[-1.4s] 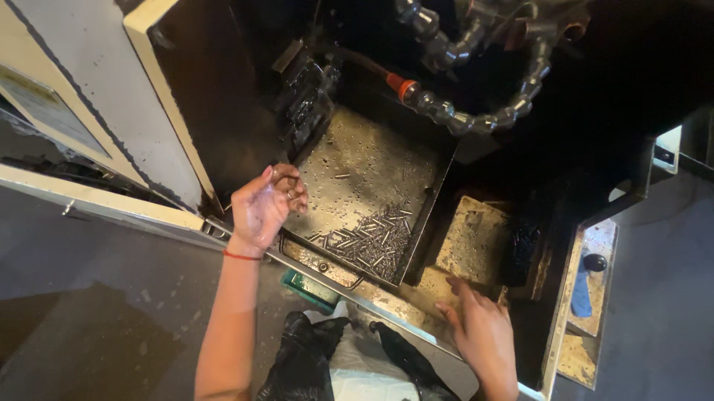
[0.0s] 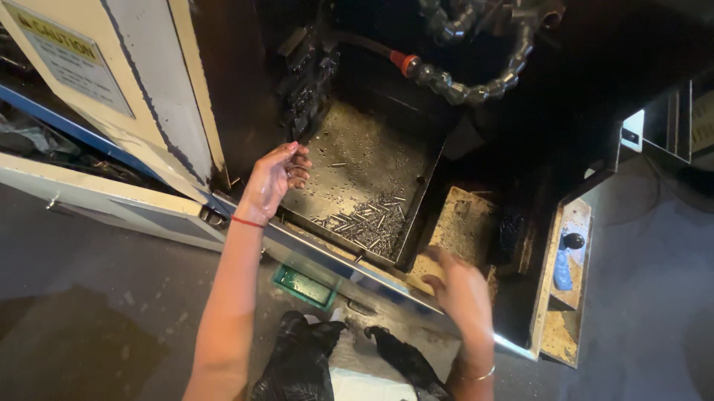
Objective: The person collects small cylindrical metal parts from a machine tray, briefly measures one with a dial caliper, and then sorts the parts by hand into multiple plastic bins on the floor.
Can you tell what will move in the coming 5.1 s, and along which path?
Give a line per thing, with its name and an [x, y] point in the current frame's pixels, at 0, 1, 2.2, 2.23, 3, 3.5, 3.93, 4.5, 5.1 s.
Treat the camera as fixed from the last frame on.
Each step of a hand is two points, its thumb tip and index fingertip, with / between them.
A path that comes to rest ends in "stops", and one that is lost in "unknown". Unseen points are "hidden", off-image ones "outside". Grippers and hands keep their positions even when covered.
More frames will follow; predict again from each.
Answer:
left hand: [290, 147]/[303, 152] [287, 146]/[297, 152] [369, 201]/[382, 212] [369, 201]/[382, 211] [374, 203]/[383, 214] [366, 192]/[373, 205] stops

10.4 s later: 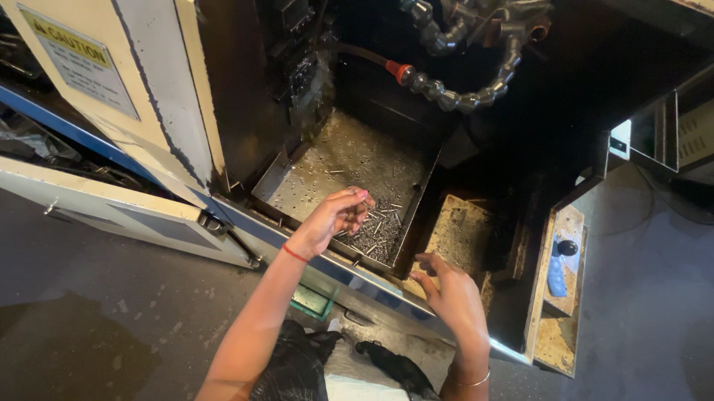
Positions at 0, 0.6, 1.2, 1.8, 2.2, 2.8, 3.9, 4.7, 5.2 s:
left hand: [363, 194]/[369, 207] [361, 193]/[368, 206] [361, 193]/[367, 204] [363, 193]/[369, 206] [363, 193]/[369, 205] [364, 192]/[369, 206] [364, 192]/[369, 206] [362, 198]/[367, 209] [374, 208]/[377, 215]

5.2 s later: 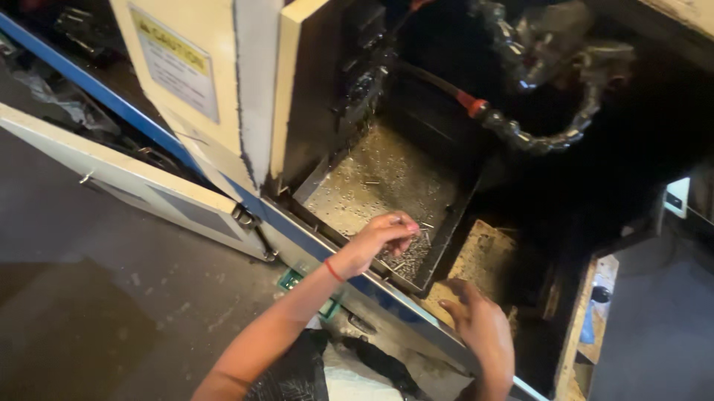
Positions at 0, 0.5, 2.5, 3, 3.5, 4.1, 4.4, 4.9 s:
left hand: [412, 227]/[414, 234] [257, 225]/[269, 228] unknown
right hand: [441, 299]/[452, 280] [386, 252]/[405, 238] [406, 249]/[425, 245] [406, 251]/[425, 246] [412, 252]/[428, 247] [412, 249]/[428, 245] [412, 247]/[434, 244] [401, 241]/[418, 233]

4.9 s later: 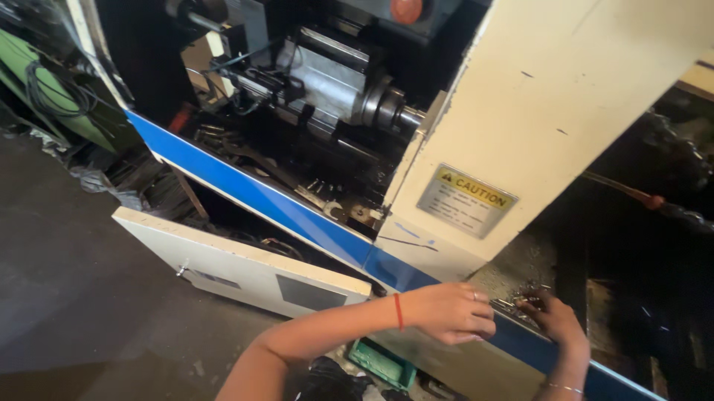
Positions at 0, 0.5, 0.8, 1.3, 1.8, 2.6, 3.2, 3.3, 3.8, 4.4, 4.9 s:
left hand: [475, 341]/[484, 334] [501, 324]/[499, 315] [520, 312]/[519, 303] [507, 301]/[496, 292] [511, 300]/[504, 294] [510, 298]/[507, 289] [509, 299]/[508, 291] [508, 299]/[508, 292] [508, 298]/[510, 291] [502, 296]/[507, 284] [502, 296]/[503, 290]
right hand: [515, 303]/[523, 293] [509, 299]/[513, 289] [507, 302]/[509, 285] [504, 298]/[503, 289] [500, 297]/[503, 286] [504, 295]/[506, 286] [503, 296]/[505, 286] [503, 297]/[505, 287] [501, 298]/[505, 287] stops

